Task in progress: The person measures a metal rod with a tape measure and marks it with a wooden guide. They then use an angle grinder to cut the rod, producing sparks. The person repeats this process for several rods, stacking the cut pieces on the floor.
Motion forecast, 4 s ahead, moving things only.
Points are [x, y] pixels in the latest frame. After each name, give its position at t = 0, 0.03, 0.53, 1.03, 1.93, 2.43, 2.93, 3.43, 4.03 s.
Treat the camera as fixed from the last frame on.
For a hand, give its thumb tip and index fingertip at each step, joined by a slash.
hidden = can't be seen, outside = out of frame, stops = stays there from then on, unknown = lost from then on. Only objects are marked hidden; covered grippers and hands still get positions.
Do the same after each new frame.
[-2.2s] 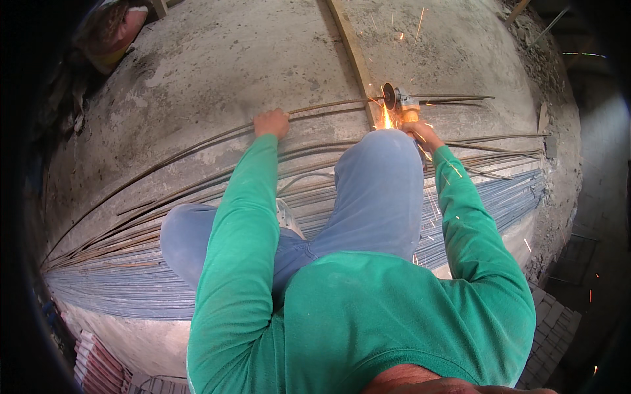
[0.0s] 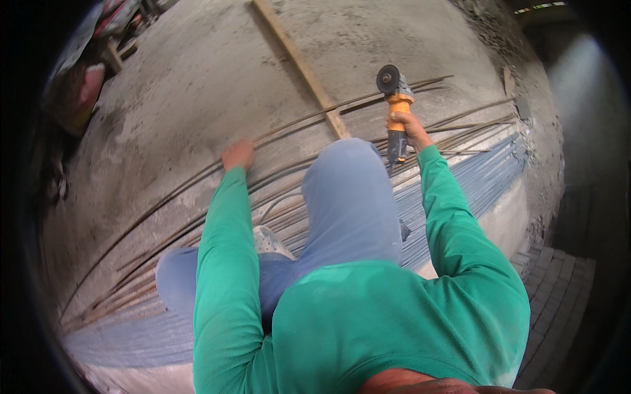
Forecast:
orange angle grinder: [398, 108] [400, 106] [413, 108] [407, 97] [391, 134] [374, 124] stops
right hand: [393, 115]/[389, 116] [394, 113]/[390, 114] [408, 112]/[399, 112] [404, 95]/[397, 97] [384, 139]/[384, 137] [370, 135]/[371, 132] stops

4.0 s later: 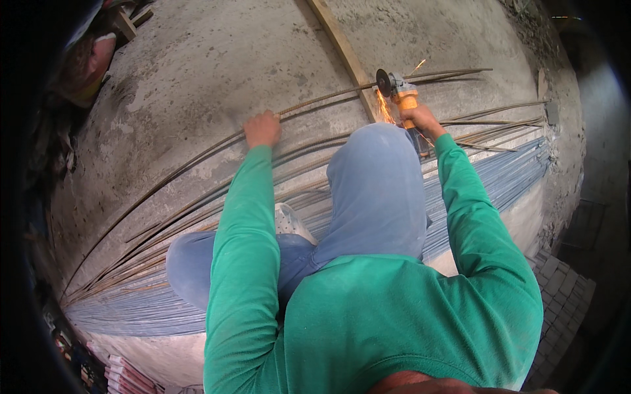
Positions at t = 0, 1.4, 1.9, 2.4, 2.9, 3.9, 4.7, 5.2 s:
orange angle grinder: [407, 104] [406, 99] [408, 100] [407, 100] [405, 101] [406, 101] [450, 85] [431, 46]
long metal rod: [261, 122] [262, 122] [263, 121] [263, 123] [264, 122] [262, 122] [263, 120] [239, 163]
left hand: [276, 118]/[268, 120] [276, 118]/[269, 119] [277, 117]/[270, 119] [277, 118]/[269, 119] [276, 117]/[268, 119] [276, 117]/[269, 119] [278, 114]/[269, 111] [386, 76]/[368, 44]
right hand: [401, 116]/[404, 115] [401, 111]/[401, 110] [403, 113]/[403, 113] [401, 113]/[401, 113] [398, 110]/[402, 111] [400, 112]/[402, 112] [445, 85]/[436, 84] [434, 34]/[428, 34]

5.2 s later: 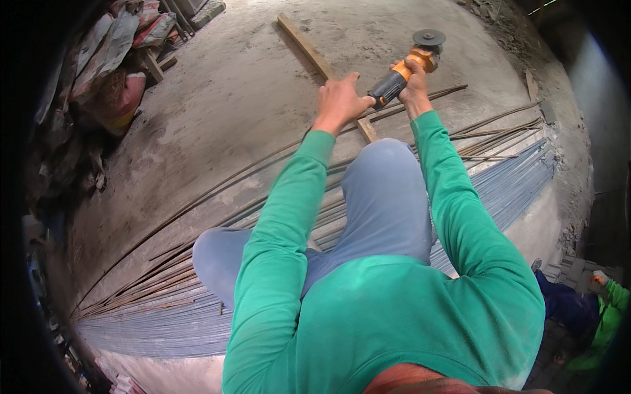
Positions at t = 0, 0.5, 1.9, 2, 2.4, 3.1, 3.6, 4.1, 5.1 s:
orange angle grinder: [406, 70] [403, 66] [334, 59] [312, 50] [160, 177] [185, 258] hidden hidden [181, 230]
long metal rod: [258, 163] [258, 163] [258, 163] [258, 163] [258, 163] [258, 163] [258, 163] [258, 163] [261, 137]
left hand: [369, 101]/[352, 77] [372, 109]/[356, 77] [348, 71]/[329, 72] [334, 60]/[318, 59] [180, 174]/[174, 175] [192, 246]/[195, 255] [218, 187]/[208, 196] [207, 205]/[199, 213] [212, 179]/[203, 172]
right hand: [406, 59]/[403, 60] [399, 58]/[396, 59] [336, 40]/[322, 47] [316, 28]/[297, 39] [246, 124]/[242, 111] [412, 105]/[414, 104] [406, 122]/[415, 111] [419, 132]/[429, 124] [401, 108]/[400, 106]

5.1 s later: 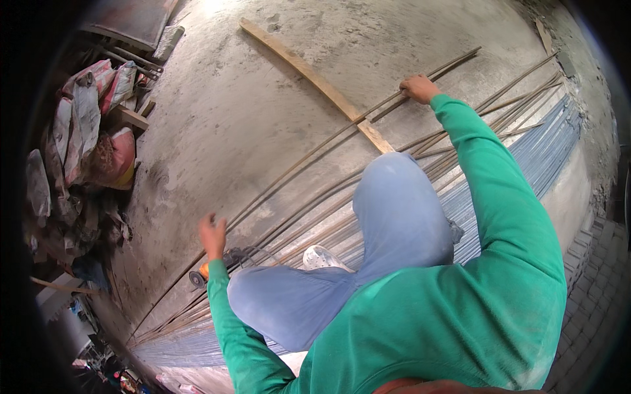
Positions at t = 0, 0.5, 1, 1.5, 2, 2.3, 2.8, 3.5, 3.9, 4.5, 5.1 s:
long metal rod: [246, 208] [243, 200] [246, 201] [248, 200] [257, 197] [255, 197] [253, 200] [251, 200] [253, 195] [244, 214] [233, 177]
short metal rod piece: [422, 82] [431, 70] [454, 78] [438, 51] [420, 77] [431, 67] [418, 79] [424, 82] [426, 79] [441, 89] [433, 85]
left hand: [223, 221]/[214, 215] [253, 189]/[253, 193] [259, 186]/[259, 189] [261, 187]/[261, 190] [260, 190]/[260, 192] [258, 190]/[259, 195] [256, 191]/[256, 197] [254, 193]/[254, 196] [256, 186]/[257, 189] [283, 175]/[281, 177] [297, 138]/[296, 142]
right hand: [405, 93]/[403, 90] [407, 79]/[412, 77] [403, 91]/[407, 92] [400, 79]/[406, 76] [397, 83]/[397, 80] [411, 80]/[413, 78] [403, 90]/[402, 89] [403, 94]/[404, 94] [404, 89]/[405, 89] [407, 99]/[407, 94] [327, 125]/[312, 117]

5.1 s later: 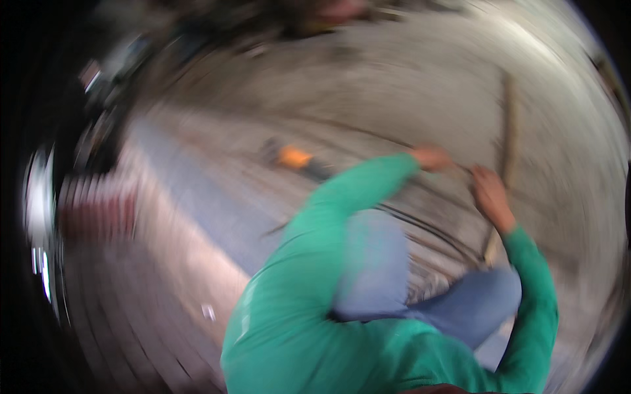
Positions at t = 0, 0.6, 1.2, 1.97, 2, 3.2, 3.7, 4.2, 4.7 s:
long metal rod: [414, 149] [351, 162] [392, 160] [390, 162] [389, 162] [378, 163] [374, 157] [373, 165] [374, 166]
wooden plank: [510, 158] [510, 158] [510, 158] [493, 158] [490, 155] [492, 156] [499, 163] [494, 155] [492, 153]
left hand: [443, 168]/[436, 168] [338, 157]/[333, 153] [401, 164]/[394, 160] [398, 165]/[391, 162] [396, 165]/[388, 161] [386, 168]/[383, 157] [381, 165]/[378, 155] [382, 167]/[375, 164] [382, 167]/[375, 163]
right hand: [475, 185]/[472, 169] [522, 201]/[520, 200] [524, 230]/[534, 226] [475, 236]/[484, 228] [473, 233]/[482, 225] [471, 229]/[477, 225] [474, 237]/[486, 232] [468, 233]/[478, 230] [466, 229]/[475, 226]

